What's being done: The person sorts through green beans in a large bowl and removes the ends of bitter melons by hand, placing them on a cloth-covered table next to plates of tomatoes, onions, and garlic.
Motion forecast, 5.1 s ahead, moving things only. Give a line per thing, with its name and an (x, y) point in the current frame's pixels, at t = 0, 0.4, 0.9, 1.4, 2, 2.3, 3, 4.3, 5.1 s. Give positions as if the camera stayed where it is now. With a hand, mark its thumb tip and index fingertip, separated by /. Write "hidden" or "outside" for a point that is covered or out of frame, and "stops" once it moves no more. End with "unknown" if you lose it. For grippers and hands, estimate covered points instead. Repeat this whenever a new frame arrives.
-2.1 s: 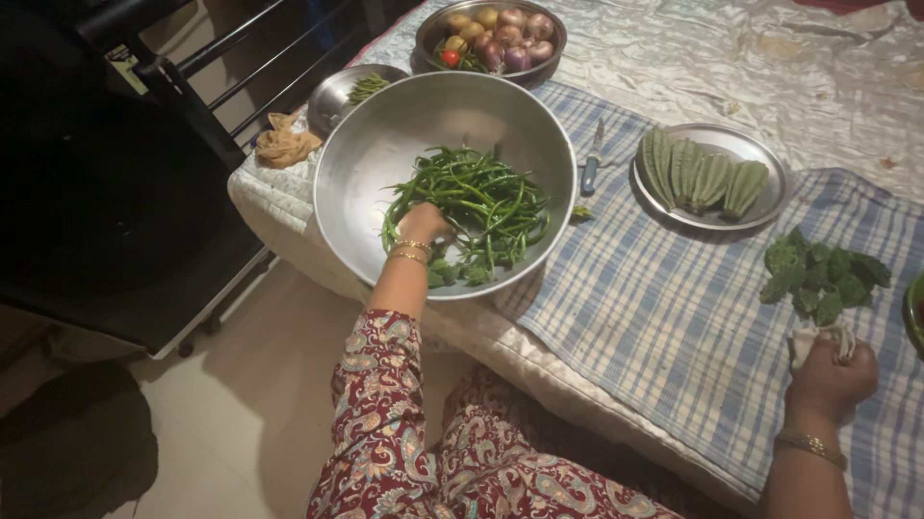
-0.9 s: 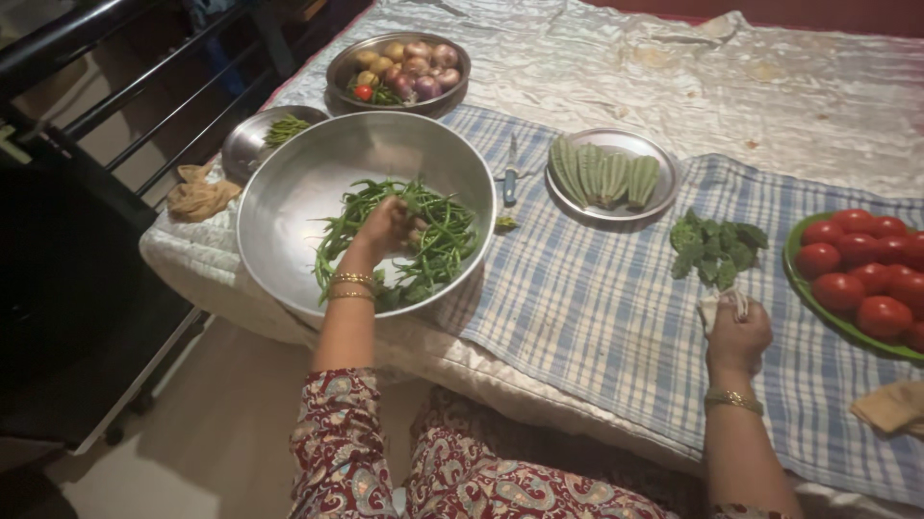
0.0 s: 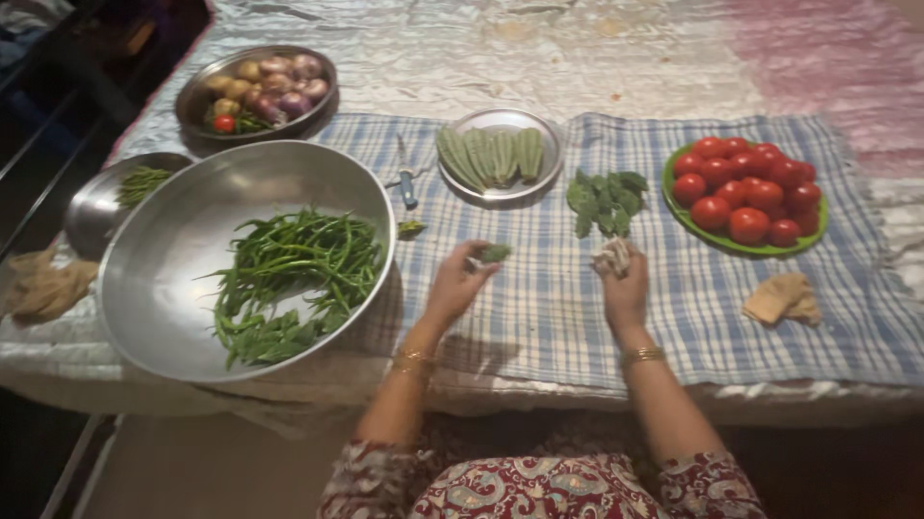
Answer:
small white wiping cloth: (612, 258) (596, 276) (564, 291) (567, 292) (584, 288) (563, 294) (577, 292) (563, 299) (572, 292)
small green bitter melon: (492, 254) (558, 277) (549, 287) (551, 285) (554, 285) (545, 286) (550, 284) (546, 294) (551, 285)
left hand: (497, 266)/(492, 246) (559, 287)/(553, 275) (554, 287)/(554, 279) (549, 285)/(550, 279) (542, 285)/(543, 282) (547, 292)/(547, 288) (538, 282)/(537, 266) (539, 293)/(540, 277) (543, 284)/(540, 275)
right hand: (604, 260)/(618, 244) (589, 276)/(595, 261) (558, 291)/(561, 276) (564, 296)/(565, 283) (571, 293)/(579, 276) (555, 299)/(555, 280) (573, 296)/(576, 283) (555, 305)/(564, 300) (564, 296)/(569, 290)

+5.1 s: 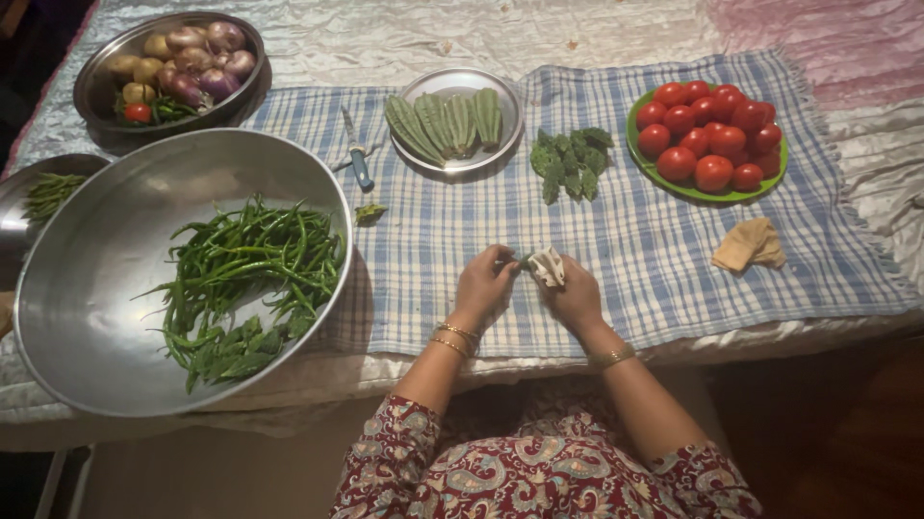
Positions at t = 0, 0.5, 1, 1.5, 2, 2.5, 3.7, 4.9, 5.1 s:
left hand: (517, 263)/(513, 253) (508, 261)/(507, 251) (523, 272)/(517, 266) (514, 270)/(512, 265) (508, 265)/(508, 260) (522, 266)/(518, 267) (513, 262)/(510, 267) stops
right hand: (539, 272)/(544, 264) (546, 269)/(553, 266) (528, 276)/(538, 275) (533, 269)/(543, 267) (544, 268)/(549, 268) (546, 271)/(549, 269) (561, 262)/(548, 254) (537, 269)/(545, 258) (530, 274)/(536, 263)

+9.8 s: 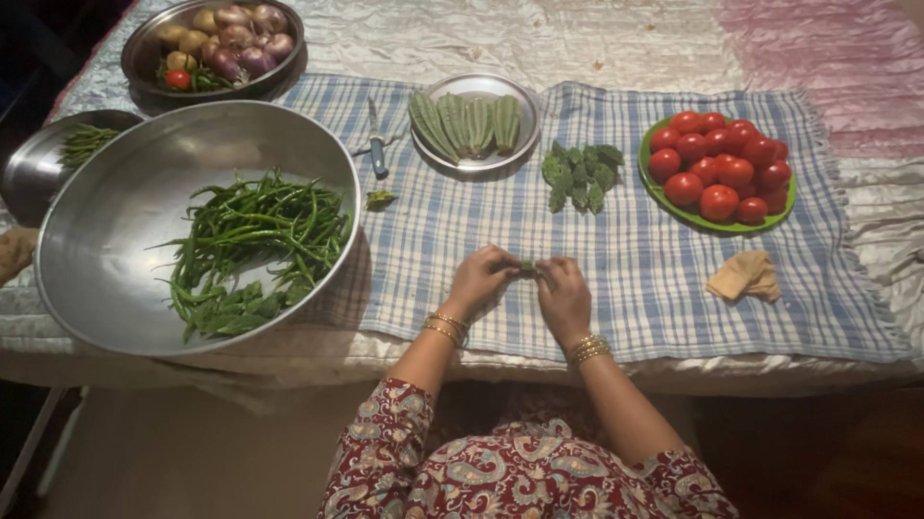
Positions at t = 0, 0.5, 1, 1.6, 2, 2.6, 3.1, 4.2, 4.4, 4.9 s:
small white wiping cloth: (542, 272) (538, 272) hidden hidden hidden (542, 284) (610, 240) (627, 211) (628, 226) (619, 246)
small green bitter melon: (528, 268) (526, 271) (528, 273) (528, 274) (529, 276) (524, 269) (617, 211) (609, 203) stops
left hand: (519, 272)/(518, 266) (516, 275)/(518, 270) (520, 272)/(518, 265) (517, 273)/(518, 266) (510, 273)/(516, 265) (506, 257)/(505, 254) (507, 254)/(507, 250) (505, 249)/(504, 244) (503, 255)/(503, 248) (374, 210)/(368, 196)
right hand: (539, 277)/(537, 265) (536, 278)/(538, 263) (543, 277)/(541, 269) (538, 277)/(537, 266) (545, 277)/(544, 277) (525, 282)/(533, 272) (622, 224)/(615, 226) (613, 206)/(630, 204) (613, 217)/(626, 217) (598, 241)/(605, 245)

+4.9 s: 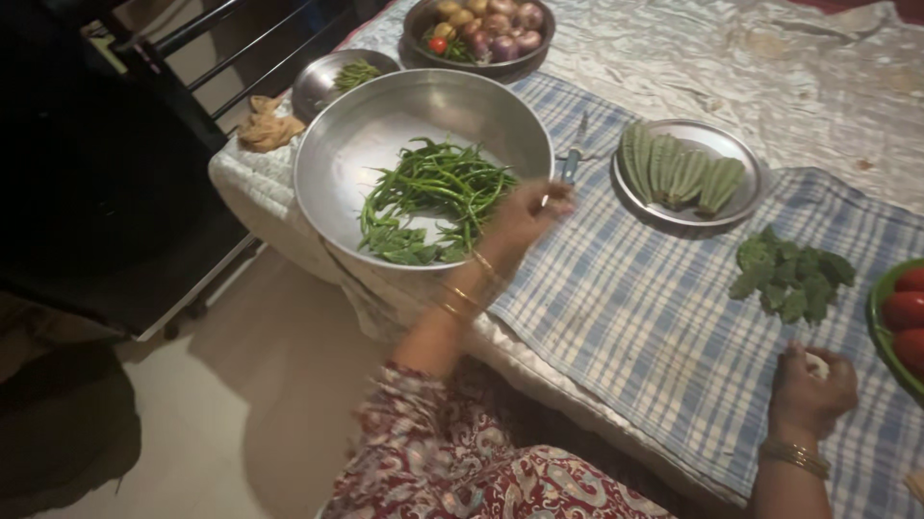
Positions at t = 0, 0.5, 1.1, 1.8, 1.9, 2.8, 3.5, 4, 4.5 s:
small white wiping cloth: (816, 366) (808, 368) (808, 366) (810, 371) (818, 369) (717, 324) (711, 327) (706, 329) hidden
small green bitter melon: hidden hidden hidden (554, 197) (597, 226) (678, 310) stops
left hand: (569, 211)/(568, 195) (423, 228)/(412, 219) (429, 212)/(420, 215) (548, 203)/(552, 187) (601, 243)/(603, 225) (674, 317)/(685, 289) (676, 313)/(676, 307) stops
right hand: (788, 348)/(796, 356) (785, 353)/(792, 362) (783, 350)/(792, 359) (789, 352)/(800, 364) (795, 356)/(807, 360) (707, 323)/(715, 311) (692, 325)/(694, 320) (696, 324)/(707, 316) (694, 325)/(694, 320)

